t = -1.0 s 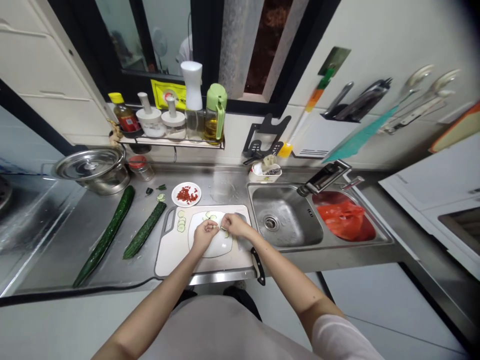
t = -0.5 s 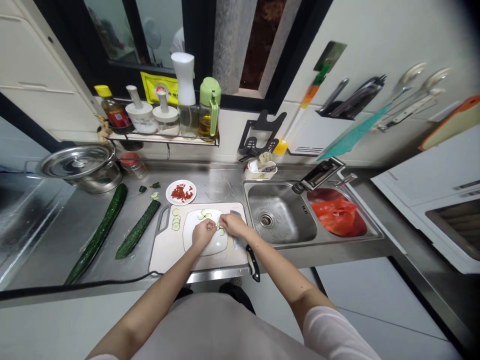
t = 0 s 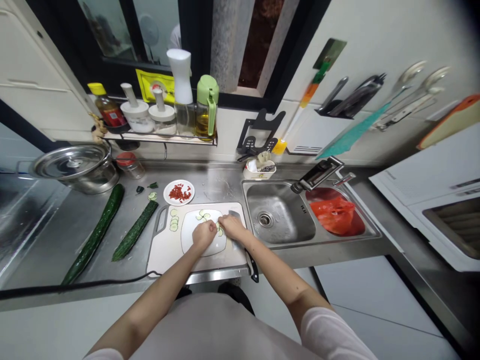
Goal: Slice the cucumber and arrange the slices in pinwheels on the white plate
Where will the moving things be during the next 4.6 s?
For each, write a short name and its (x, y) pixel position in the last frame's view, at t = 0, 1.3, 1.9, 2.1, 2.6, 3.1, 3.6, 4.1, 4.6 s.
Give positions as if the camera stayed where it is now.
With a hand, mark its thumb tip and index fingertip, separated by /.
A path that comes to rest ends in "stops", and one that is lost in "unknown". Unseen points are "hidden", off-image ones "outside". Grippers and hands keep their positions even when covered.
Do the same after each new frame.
left hand: (213, 228)/(215, 229) (217, 228)/(215, 228) (217, 228)/(215, 228) (217, 227)/(215, 228) (216, 227)/(215, 229) (215, 228)/(216, 229) (207, 233)/(208, 233) (190, 238)/(190, 235) (169, 230)/(166, 228)

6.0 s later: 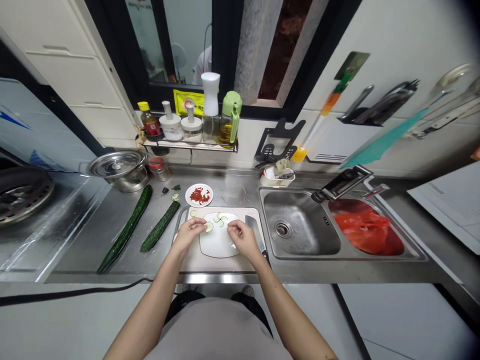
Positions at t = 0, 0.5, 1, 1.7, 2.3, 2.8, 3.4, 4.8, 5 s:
thin cucumber slice: (209, 227) (213, 230) (215, 226) (216, 225) (218, 232) (221, 233) (218, 243) (218, 247) (218, 247)
left hand: (207, 225)/(205, 223) (213, 229)/(210, 222) (214, 224)/(215, 223) (216, 228)/(212, 218) (219, 228)/(212, 218) (221, 231)/(219, 224) (216, 244)/(217, 238) (215, 245)/(216, 242) (216, 245)/(217, 242)
right hand: (229, 228)/(227, 227) (217, 227)/(217, 230) (220, 229)/(217, 230) (219, 232)/(217, 232) (221, 229)/(222, 235) (223, 231)/(223, 236) (223, 246)/(223, 253) (220, 251)/(218, 248) (221, 251)/(218, 249)

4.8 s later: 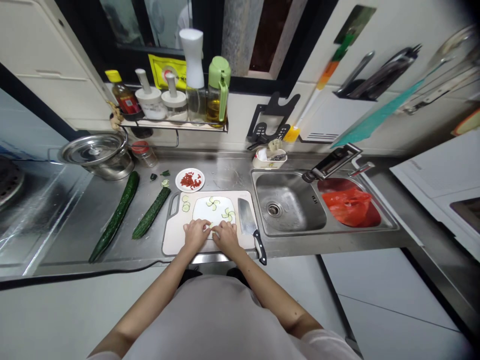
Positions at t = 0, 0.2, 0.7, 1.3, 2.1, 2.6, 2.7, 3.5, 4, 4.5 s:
thin cucumber slice: (185, 209) (185, 209) (185, 209) (185, 209) (185, 209) (185, 209) (185, 209) (185, 206) (202, 217) (205, 218)
right hand: (214, 233)/(212, 231) (214, 233)/(212, 231) (215, 233)/(212, 232) (216, 232)/(214, 232) (218, 222)/(216, 222) (228, 223)/(224, 224) (228, 224)/(224, 224) (227, 224)/(223, 226) (214, 216)/(212, 211) (208, 212)/(208, 215)

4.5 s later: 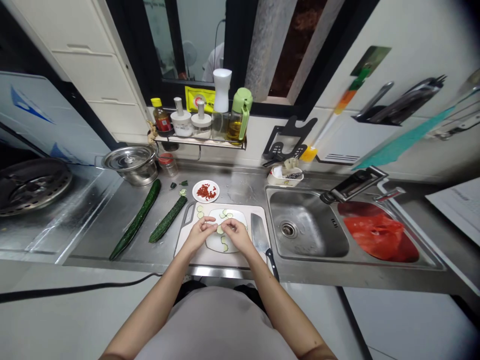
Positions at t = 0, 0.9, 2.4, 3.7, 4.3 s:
thin cucumber slice: (220, 229) (218, 227) (221, 231) (223, 241) (225, 242)
left hand: (218, 224)/(216, 220) (220, 230)/(218, 219) (219, 232)/(218, 230) (220, 242)/(220, 242) (224, 240)/(222, 242)
right hand: (222, 224)/(222, 227) (222, 229)/(221, 232) (224, 231)/(223, 232) (226, 239)/(225, 240) (228, 240)/(228, 240)

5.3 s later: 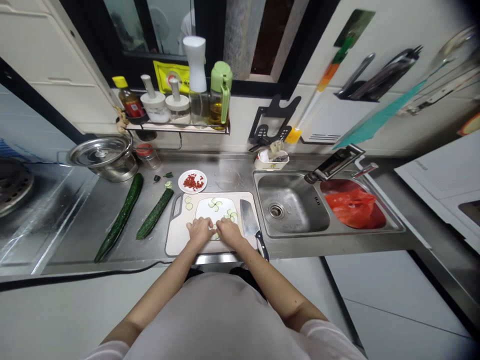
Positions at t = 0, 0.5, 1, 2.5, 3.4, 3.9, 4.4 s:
left hand: (215, 229)/(211, 228) (213, 228)/(213, 231) (209, 228)/(210, 228) (213, 230)/(210, 231) (189, 206)/(184, 205) (189, 207)/(187, 206) (194, 206)/(192, 203)
right hand: (219, 228)/(218, 228) (220, 228)/(219, 229) (219, 228)/(219, 227) (218, 227)/(217, 228) (224, 225)/(222, 228) (227, 227)/(224, 230) (228, 223)/(225, 225)

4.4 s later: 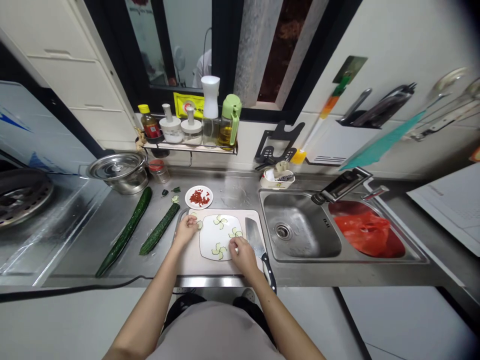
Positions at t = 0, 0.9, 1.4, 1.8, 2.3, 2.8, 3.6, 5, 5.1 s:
thin cucumber slice: (199, 224) (208, 228) stops
left hand: (199, 223)/(197, 219) (207, 221)/(210, 226) (208, 227)/(208, 221) (208, 228)/(206, 218) (208, 230)/(208, 220) (204, 233)/(206, 224) (204, 231)/(206, 226) stops
right hand: (233, 243)/(230, 244) (212, 226)/(211, 229) (210, 230)/(209, 230) (210, 230)/(210, 234) (210, 232)/(211, 237) stops

